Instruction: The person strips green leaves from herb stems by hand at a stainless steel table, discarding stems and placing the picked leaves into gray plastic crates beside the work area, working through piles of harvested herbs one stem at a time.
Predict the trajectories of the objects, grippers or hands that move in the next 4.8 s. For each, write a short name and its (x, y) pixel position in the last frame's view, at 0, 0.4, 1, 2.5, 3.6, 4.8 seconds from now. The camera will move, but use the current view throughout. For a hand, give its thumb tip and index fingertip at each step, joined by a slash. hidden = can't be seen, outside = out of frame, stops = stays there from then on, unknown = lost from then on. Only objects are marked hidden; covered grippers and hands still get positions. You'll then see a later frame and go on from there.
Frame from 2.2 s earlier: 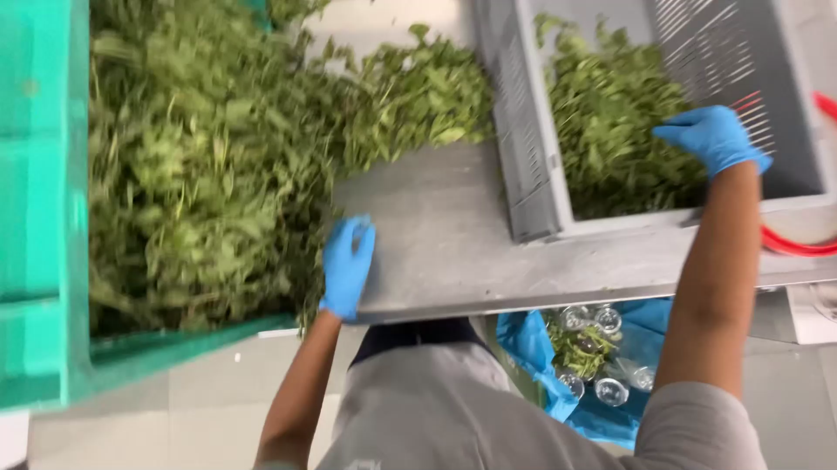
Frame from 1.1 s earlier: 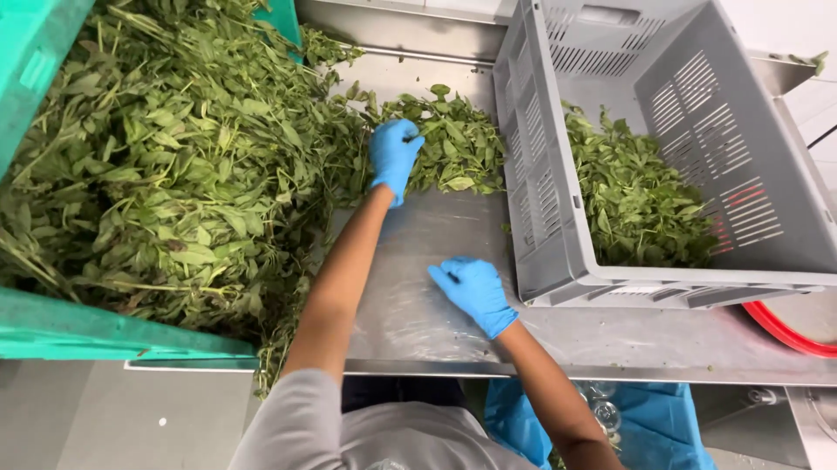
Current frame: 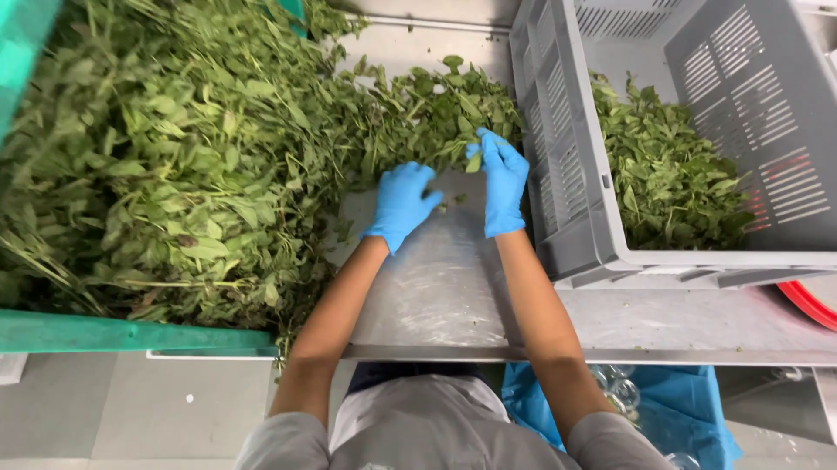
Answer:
leafy herb stem: hidden hidden hidden (495, 294) (463, 276) (528, 325)
left hand: (432, 176)/(428, 171) (431, 194)/(429, 188) (457, 172)/(447, 172) (468, 226)/(467, 219) (449, 284)/(450, 275) (449, 322)/(445, 346)
right hand: (487, 138)/(479, 130) (478, 157)/(491, 138) (558, 351)/(554, 338) (524, 301)/(526, 292) (514, 321)/(519, 297) (564, 355)/(558, 349)

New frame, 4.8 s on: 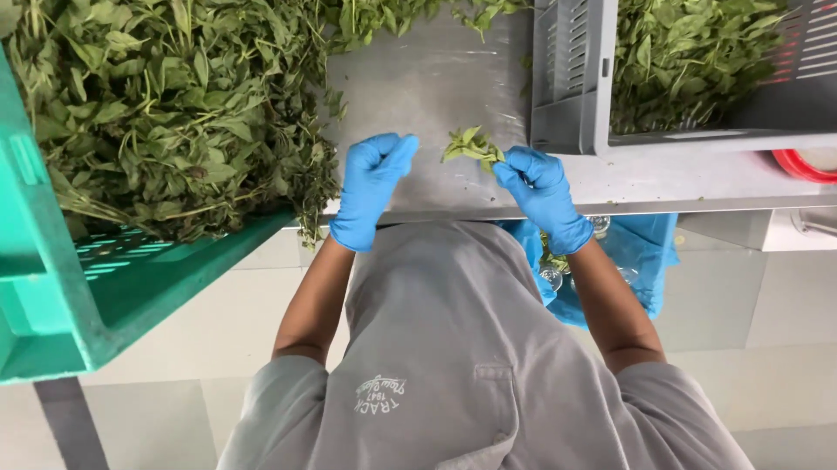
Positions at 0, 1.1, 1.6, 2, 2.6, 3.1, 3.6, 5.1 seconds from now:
leafy herb stem: (471, 146) (522, 141) (488, 173) (478, 174) (575, 234) (590, 200) (517, 150) (492, 157)
left hand: (406, 144)/(404, 164) (450, 143)/(443, 143) (472, 147)/(477, 128) (467, 185)/(488, 151) (486, 185)/(484, 200) (548, 208)/(558, 215) (484, 152)/(492, 158) (479, 134)/(458, 113)
right hand: (495, 170)/(492, 166) (525, 176)/(520, 170) (500, 192)/(497, 176) (489, 183)/(489, 171) (568, 213)/(555, 218) (608, 198)/(598, 179) (527, 154)/(518, 148) (518, 148)/(511, 144)

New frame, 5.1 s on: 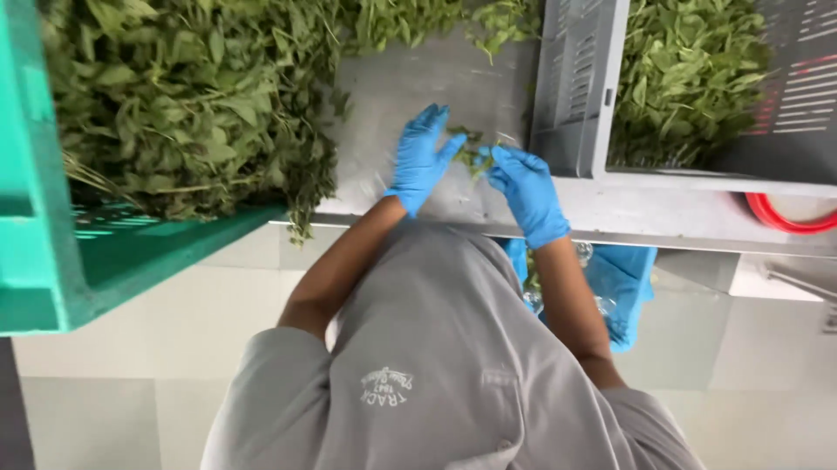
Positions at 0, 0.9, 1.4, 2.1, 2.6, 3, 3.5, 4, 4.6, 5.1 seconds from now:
leafy herb stem: (473, 157) (496, 168) hidden hidden hidden hidden hidden hidden hidden hidden
small clump of herb leaves: (465, 138) (465, 138) (493, 134) outside hidden hidden hidden hidden hidden hidden
bunch of leafy herb stems: hidden hidden hidden hidden hidden hidden (406, 14) (470, 44) (393, 167) (400, 155)
left hand: (463, 133)/(445, 109) (485, 190)/(484, 183) (486, 137)/(488, 134) (812, 64)/outside (324, 176)/(305, 156) (325, 156)/(312, 141) (340, 152)/(330, 136) (396, 129)/(390, 87) (346, 170)/(346, 156) (376, 173)/(370, 171)
right hand: (499, 151)/(493, 146) (492, 166)/(496, 152) (547, 272)/(572, 265) (529, 244)/(547, 232) outside outside outside (470, 59)/(487, 34) (413, 149)/(420, 132) (409, 161)/(413, 137)

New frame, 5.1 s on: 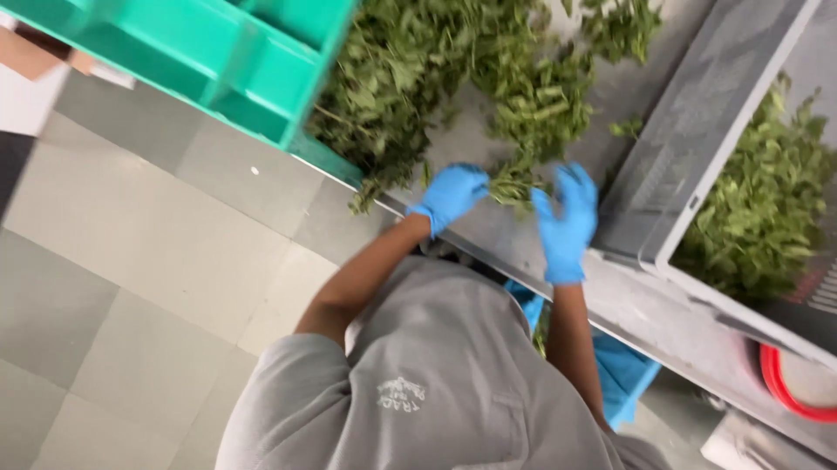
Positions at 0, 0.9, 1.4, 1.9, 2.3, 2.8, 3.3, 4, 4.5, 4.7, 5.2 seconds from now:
bunch of leafy herb stems: (515, 185) (599, 259) (611, 274) (614, 229) (565, 232) (569, 259) (564, 262) (557, 257) (566, 298) (550, 306) (591, 263)
left hand: (486, 193)/(480, 190) (552, 277)/(553, 272) (576, 274)/(578, 269) (568, 259)/(572, 244) (554, 219)/(562, 206) (578, 257)/(586, 250) (549, 244)/(545, 234) (570, 240)/(576, 232) (571, 299)/(567, 294) (573, 279)/(568, 269) (576, 303)/(564, 308)
right hand: (538, 191)/(556, 172) (458, 211)/(456, 213) (579, 306)/(589, 303) (585, 259)/(600, 250) (596, 249)/(599, 232) (583, 271)/(575, 264) (629, 263)/(580, 258) (575, 285)/(578, 271) (586, 311)/(586, 303) (631, 315)/(620, 309) (694, 303)/(686, 296)

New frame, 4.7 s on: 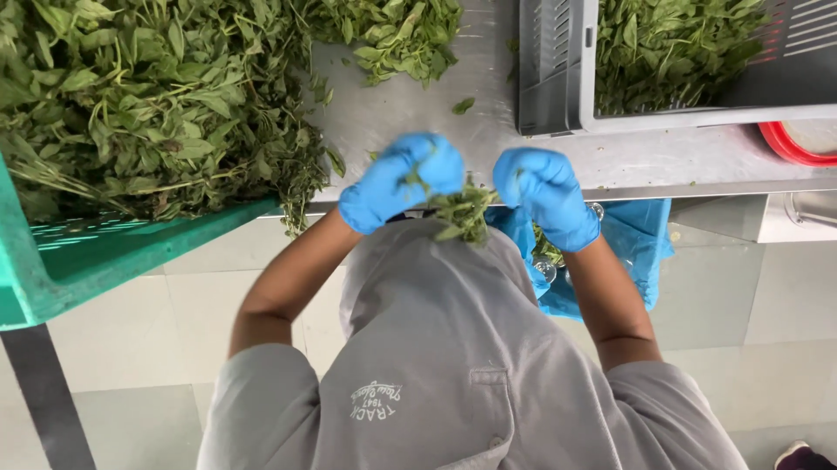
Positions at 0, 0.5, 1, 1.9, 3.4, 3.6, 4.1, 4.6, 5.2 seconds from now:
bunch of leafy herb stems: (462, 211) (467, 149) (411, 141) (437, 135) (501, 76) (504, 56) (633, 129) (562, 124) (489, 138)
left hand: (448, 178)/(446, 168) (476, 198)/(472, 207) (470, 118)/(478, 119) unknown
right hand: (523, 184)/(513, 183) (571, 139)/(565, 134) (545, 138)/(537, 148) (469, 126)/(468, 109) (511, 122)/(506, 121) (519, 134)/(514, 131) (598, 187)/(591, 178) (562, 183)/(546, 172) (503, 185)/(489, 185)

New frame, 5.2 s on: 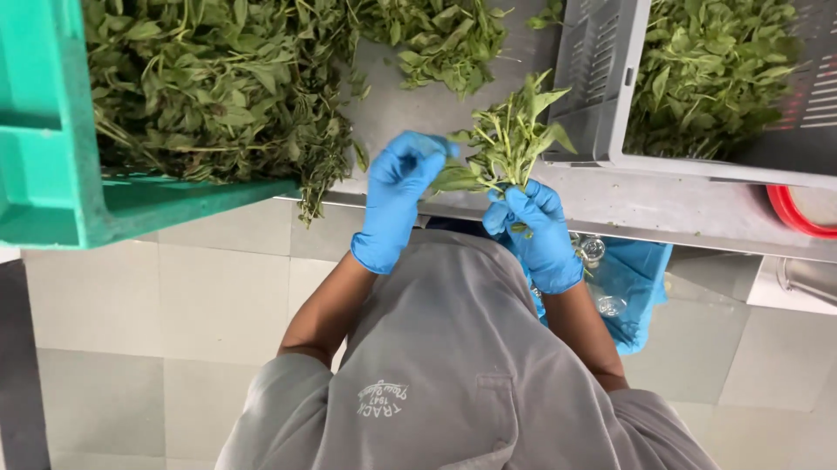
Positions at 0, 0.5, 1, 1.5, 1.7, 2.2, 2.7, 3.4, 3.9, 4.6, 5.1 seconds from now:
bunch of leafy herb stems: (510, 144) (509, 142) (510, 145) (519, 146) (518, 145) (537, 150) (515, 145) (492, 202) (630, 149) (565, 142) (450, 140)
left hand: (438, 156)/(436, 151) (408, 151)/(414, 125) (425, 162)/(430, 145) (453, 182)/(450, 161) (483, 187)/(470, 148) (446, 161)/(438, 151) (481, 186)/(502, 176) (476, 251)/(467, 252) (494, 107)/(504, 105) (493, 116)/(482, 116) (456, 180)/(436, 165)
right hand: (515, 192)/(502, 190) (529, 190)/(516, 196) (532, 188)/(518, 196) (542, 186)/(539, 203) (540, 191)/(536, 208) (555, 193)/(543, 204) (509, 194)/(502, 200) (521, 252)/(512, 246) (631, 211)/(623, 216) (574, 193)/(549, 208) (473, 184)/(480, 185)

